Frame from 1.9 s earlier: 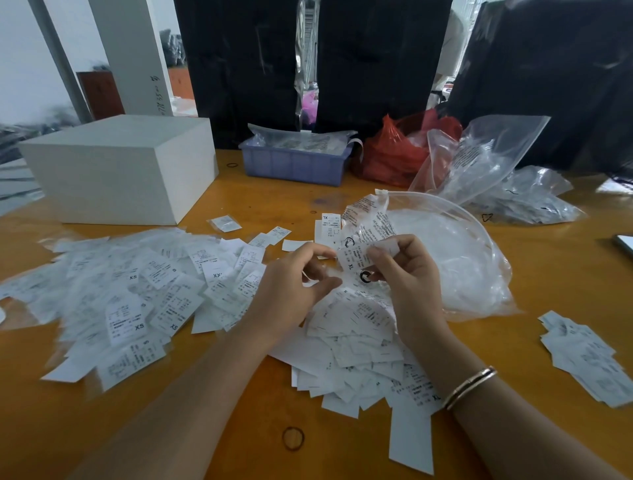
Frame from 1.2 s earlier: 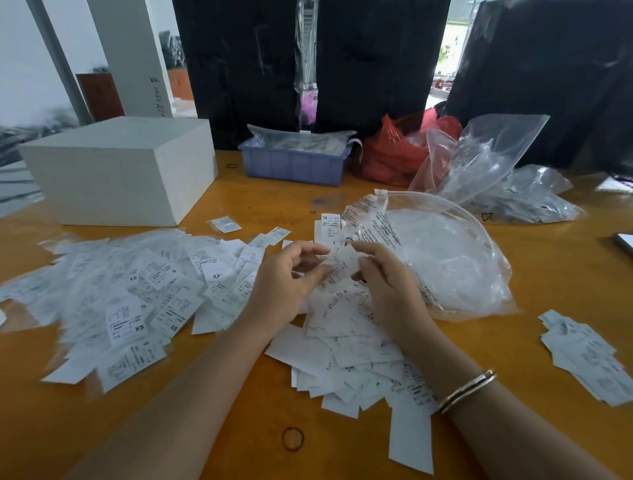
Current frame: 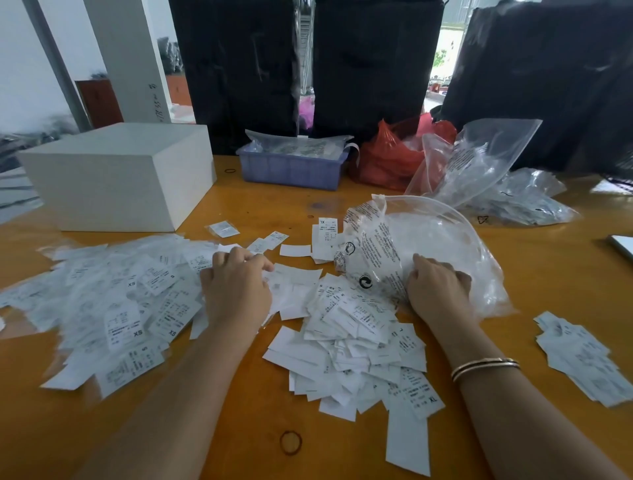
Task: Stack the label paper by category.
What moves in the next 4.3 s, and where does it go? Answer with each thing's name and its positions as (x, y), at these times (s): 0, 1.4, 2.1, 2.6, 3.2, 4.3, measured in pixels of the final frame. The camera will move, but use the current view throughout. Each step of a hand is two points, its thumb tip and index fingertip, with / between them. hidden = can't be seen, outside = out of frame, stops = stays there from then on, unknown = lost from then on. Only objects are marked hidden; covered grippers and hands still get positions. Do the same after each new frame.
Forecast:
small clear plastic sleeve: hidden (410, 241) (337, 280) (314, 274) (307, 269) (306, 268)
white printed label: hidden hidden hidden hidden (368, 283) (356, 268)
left hand: (261, 272)/(269, 257) (329, 277)/(341, 269) (336, 271)/(340, 273) (308, 264)/(310, 244) (302, 256)/(307, 244) (303, 266)/(306, 243)
right hand: (423, 273)/(410, 270) (407, 235)/(398, 227) (330, 284)/(340, 293) (343, 308)/(346, 291) (360, 273)/(358, 284) (360, 276)/(339, 250)

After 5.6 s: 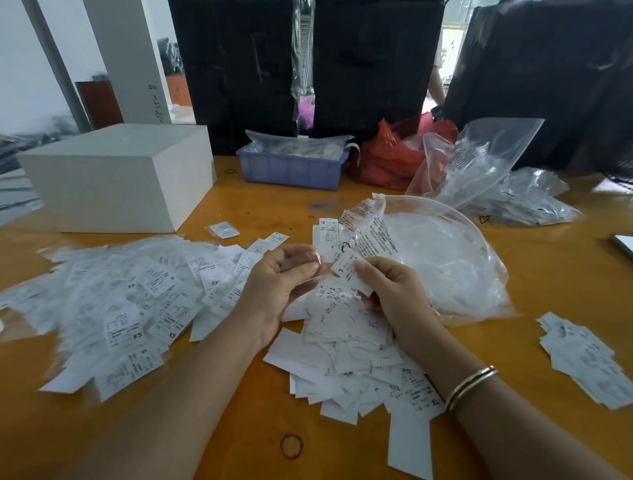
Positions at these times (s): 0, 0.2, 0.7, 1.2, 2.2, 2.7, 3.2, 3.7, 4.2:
small clear plastic sleeve: (311, 265) (311, 267) (315, 268) (312, 267) (307, 264) (309, 264) (311, 265) (323, 268) (330, 284)
white printed label: (353, 271) (348, 275) (361, 269) (357, 268) (356, 269) (359, 268) (355, 269) (351, 271) (340, 288)
left hand: (317, 264)/(314, 247) (319, 268)/(317, 251) (320, 263)/(319, 255) (317, 259)/(318, 254) (315, 257)/(318, 255) (317, 253)/(322, 255) (316, 254)/(323, 263) (320, 255)/(326, 258) (328, 269)/(330, 260)
right hand: (355, 260)/(347, 274) (349, 262)/(344, 280) (364, 257)/(359, 271) (360, 259)/(356, 273) (357, 258)/(351, 271) (361, 257)/(356, 269) (355, 260)/(351, 269) (347, 265)/(343, 265) (342, 271)/(332, 275)

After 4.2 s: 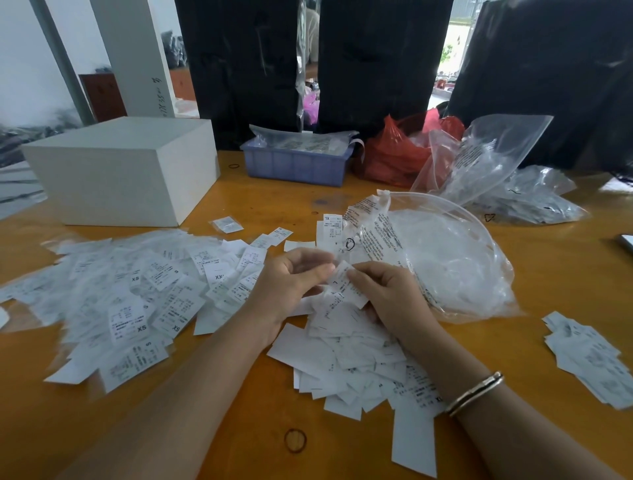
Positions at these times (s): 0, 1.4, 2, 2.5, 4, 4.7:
small clear plastic sleeve: hidden hidden hidden (359, 249) (310, 245) (340, 263)
left hand: (333, 265)/(335, 256) (286, 270)/(282, 239) (337, 288)/(351, 285) (344, 256)/(344, 247) (311, 245)/(318, 249) (338, 266)/(340, 257)
right hand: (347, 267)/(337, 271) (424, 268)/(415, 273) (424, 259)/(424, 245) (371, 257)/(374, 222) (365, 265)/(355, 258) (339, 273)/(340, 281)

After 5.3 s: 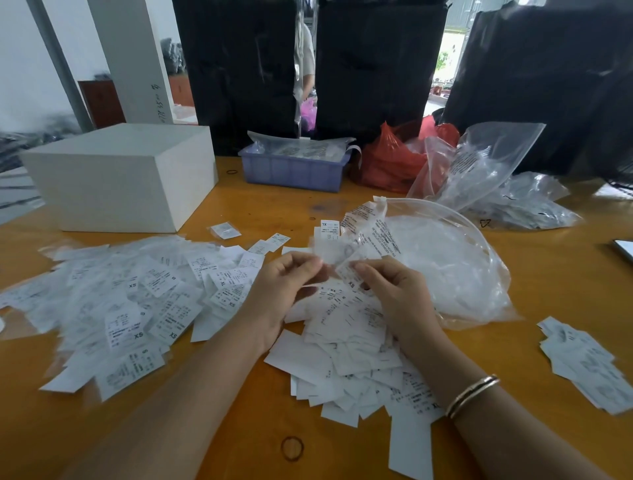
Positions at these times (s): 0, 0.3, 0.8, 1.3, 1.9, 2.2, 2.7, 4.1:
small clear plastic sleeve: (329, 253) (326, 278) (333, 298) (331, 297) (325, 285) (317, 286) hidden (224, 272)
white printed label: (354, 267) (370, 255) (362, 255) (361, 256) (329, 283) (317, 286) hidden (224, 272)
left hand: (318, 261)/(323, 262) (319, 260)/(323, 258) (346, 285)/(341, 283) (345, 281)/(336, 282) (334, 270)/(336, 267) (321, 259)/(323, 260) (277, 265)/(273, 245) (308, 273)/(315, 263)
right hand: (354, 263)/(348, 262) (372, 256)/(389, 225) (359, 262)/(370, 236) (359, 265)/(369, 234) (338, 281)/(328, 257) (333, 285)/(325, 255) (418, 275)/(411, 256) (418, 257)/(415, 240)

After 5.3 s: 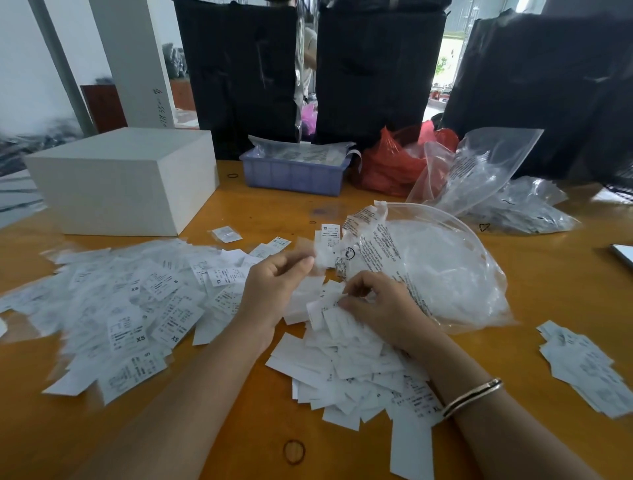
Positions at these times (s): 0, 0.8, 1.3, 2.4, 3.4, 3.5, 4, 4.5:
small clear plastic sleeve: (308, 259) (301, 261) (298, 265) (316, 273) (316, 272) (316, 272) (316, 269) (313, 268)
white printed label: (334, 295) (357, 279) (367, 259) (354, 273) (365, 262) (364, 263) (356, 264) (359, 263)
left hand: (309, 255)/(314, 249) (300, 267)/(308, 253) (314, 261)/(318, 257) (326, 271)/(331, 274) (324, 261)/(330, 264) (322, 261)/(327, 261) (325, 264)/(328, 255) (324, 264)/(323, 249)
right hand: (334, 298)/(340, 299) (361, 273)/(364, 250) (361, 263)/(365, 264) (351, 271)/(347, 269) (368, 260)/(362, 261) (367, 259)/(360, 260) (358, 264)/(351, 265) (361, 263)/(354, 263)

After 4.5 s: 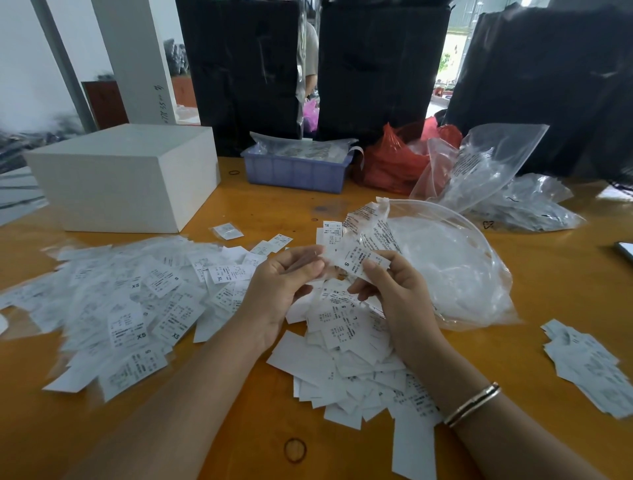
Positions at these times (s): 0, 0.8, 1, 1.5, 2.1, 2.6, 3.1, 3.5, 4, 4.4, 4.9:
small clear plastic sleeve: (315, 265) (318, 266) (318, 268) (335, 279) (336, 278) (286, 274) hidden hidden hidden hidden hidden
white printed label: (361, 260) (358, 263) (355, 268) (340, 279) (337, 278) (286, 274) hidden hidden hidden hidden hidden
small clear plastic sleeve: hidden hidden hidden hidden hidden hidden (435, 262) (339, 282) (317, 262) (321, 258) (341, 281)
white printed label: hidden hidden hidden hidden hidden hidden hidden hidden (339, 316) (352, 272) (347, 286)
left hand: (326, 262)/(325, 246) (328, 265)/(331, 247) (330, 266)/(331, 247) (331, 264)/(338, 265) (331, 273)/(332, 256) (290, 268)/(292, 248) (307, 269)/(308, 255) (349, 268)/(346, 248) (302, 257)/(306, 245) (312, 259)/(319, 248) (346, 288)/(346, 277)
right hand: (363, 261)/(356, 260) (358, 263)/(351, 261) (355, 266)/(349, 265) (342, 284)/(332, 252) (349, 273)/(346, 267) (427, 257)/(422, 244) (423, 250)/(418, 250) (347, 280)/(341, 276) (316, 320)/(317, 300) (351, 272)/(355, 270) (345, 274)/(339, 271)

